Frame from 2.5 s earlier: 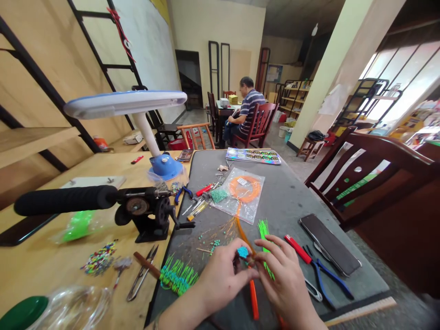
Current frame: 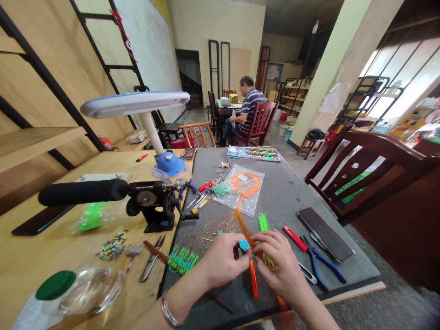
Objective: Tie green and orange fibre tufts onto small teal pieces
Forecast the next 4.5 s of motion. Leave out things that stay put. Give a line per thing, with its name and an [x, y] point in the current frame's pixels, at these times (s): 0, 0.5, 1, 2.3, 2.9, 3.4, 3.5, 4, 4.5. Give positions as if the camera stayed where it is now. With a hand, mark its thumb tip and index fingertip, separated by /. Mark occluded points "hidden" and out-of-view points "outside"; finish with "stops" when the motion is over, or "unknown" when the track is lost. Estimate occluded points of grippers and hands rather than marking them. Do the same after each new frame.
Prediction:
small teal piece: [243, 246] [217, 281] [215, 273] [217, 280] [215, 286] [226, 256] [237, 243] [249, 247] [253, 276]
orange pointed tool: [253, 278] [253, 278] [253, 278] hidden [250, 263] [248, 268] [253, 269] [290, 231] [289, 234]
left hand: [249, 255]/[247, 261] [214, 286]/[214, 289] [214, 276]/[217, 279] [222, 292]/[217, 288] [212, 294]/[213, 294] [228, 261]/[230, 262] [238, 250]/[238, 250] [246, 257]/[245, 252] [251, 286]/[247, 281]
right hand: [259, 255]/[253, 255] [250, 270]/[245, 273] [248, 282]/[240, 286] [233, 284]/[229, 288] [234, 309]/[240, 317] [254, 275]/[256, 277] [257, 278]/[259, 280] [291, 238]/[295, 243] [290, 238]/[294, 240]

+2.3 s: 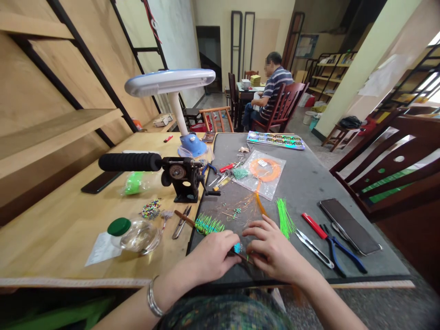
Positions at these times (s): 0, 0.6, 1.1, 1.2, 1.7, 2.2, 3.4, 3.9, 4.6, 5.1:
small teal piece: [237, 248] [235, 253] [246, 230] [256, 221] [266, 227] [269, 252] [250, 234] [252, 232] [256, 237] [277, 217]
orange pointed tool: hidden [268, 240] [265, 244] [269, 246] [310, 218] [308, 221] stops
left hand: [241, 259]/[237, 255] [232, 258]/[233, 258] [248, 234]/[249, 236] [257, 227]/[257, 228] [263, 235]/[262, 231] [267, 259]/[263, 255] [264, 236]/[260, 247] [267, 233]/[260, 243] [267, 240]/[263, 250] [282, 224]/[276, 225]
right hand: [252, 254]/[247, 256] [251, 274]/[256, 281] [270, 251]/[272, 253] [273, 254]/[274, 256] [311, 225]/[315, 230] [310, 225]/[313, 227] [295, 240]/[289, 234] [272, 225]/[271, 226] [286, 224]/[284, 226] [259, 274]/[258, 278]

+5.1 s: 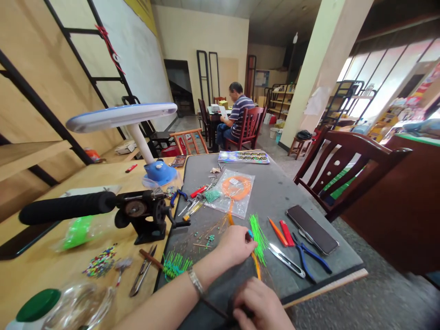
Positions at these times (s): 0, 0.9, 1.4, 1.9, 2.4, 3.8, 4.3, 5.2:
small teal piece: [250, 235] [249, 240] [236, 241] [223, 231] [218, 225] stops
red lighter: [287, 233] [287, 233] [286, 225] [285, 218] [239, 242] [235, 240] [235, 240] hidden
left hand: [254, 242]/[250, 244] [265, 252]/[258, 257] [251, 250]/[243, 253] [236, 232]/[234, 234] [230, 222]/[229, 230] stops
right hand: [234, 309]/[235, 313] [268, 243]/[264, 251] [276, 225]/[275, 226] [283, 220]/[280, 225] [240, 224]/[236, 250] [236, 224]/[229, 242] [236, 224]/[231, 244] unknown

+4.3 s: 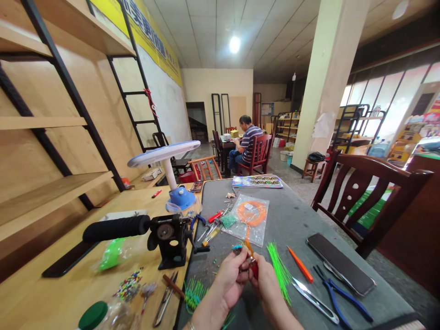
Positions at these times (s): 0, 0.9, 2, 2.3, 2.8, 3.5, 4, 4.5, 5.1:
small teal piece: [236, 247] [237, 247] [237, 252] [241, 258] [270, 311] [256, 268] [248, 265] [249, 267] [242, 257]
red lighter: [254, 268] hidden [302, 243] [303, 254] [306, 257] stops
left hand: [249, 246]/[248, 254] [249, 247]/[247, 254] [245, 251]/[246, 255] [255, 263]/[251, 268] [273, 324]/[276, 327] [271, 281]/[265, 285] [263, 272]/[257, 275] [265, 277]/[258, 281] [255, 263]/[253, 269]

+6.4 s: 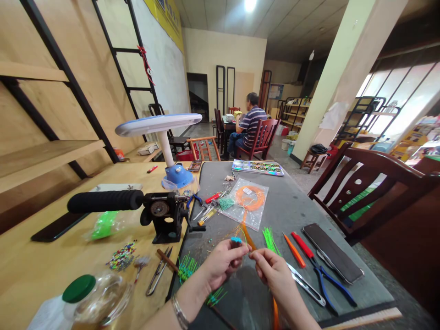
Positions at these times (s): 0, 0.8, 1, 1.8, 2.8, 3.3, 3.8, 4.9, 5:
left hand: [250, 248]/[248, 250] [248, 248]/[250, 251] [249, 249]/[250, 251] [245, 240]/[246, 246] [243, 240]/[245, 246] [244, 239]/[245, 245] [245, 240]/[246, 246] [245, 238]/[243, 241] [245, 239]/[244, 242]
right hand: [252, 251]/[250, 259] [254, 256]/[259, 267] [251, 257]/[257, 268] [241, 246]/[246, 256] stops

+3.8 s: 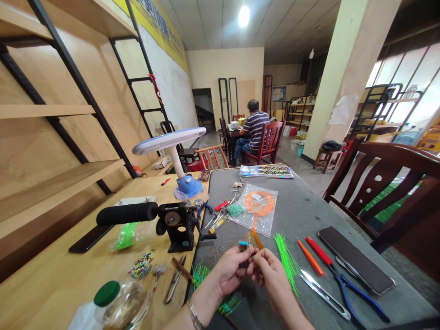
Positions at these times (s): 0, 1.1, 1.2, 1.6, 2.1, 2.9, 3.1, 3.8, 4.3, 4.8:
right hand: [252, 251]/[256, 264] [250, 253]/[255, 264] [251, 252]/[254, 262] [251, 253]/[254, 264] [250, 253]/[254, 262] [251, 251]/[254, 258] [251, 256]/[253, 255] [250, 252]/[254, 262] [252, 254]/[254, 261] [256, 260]/[255, 257]

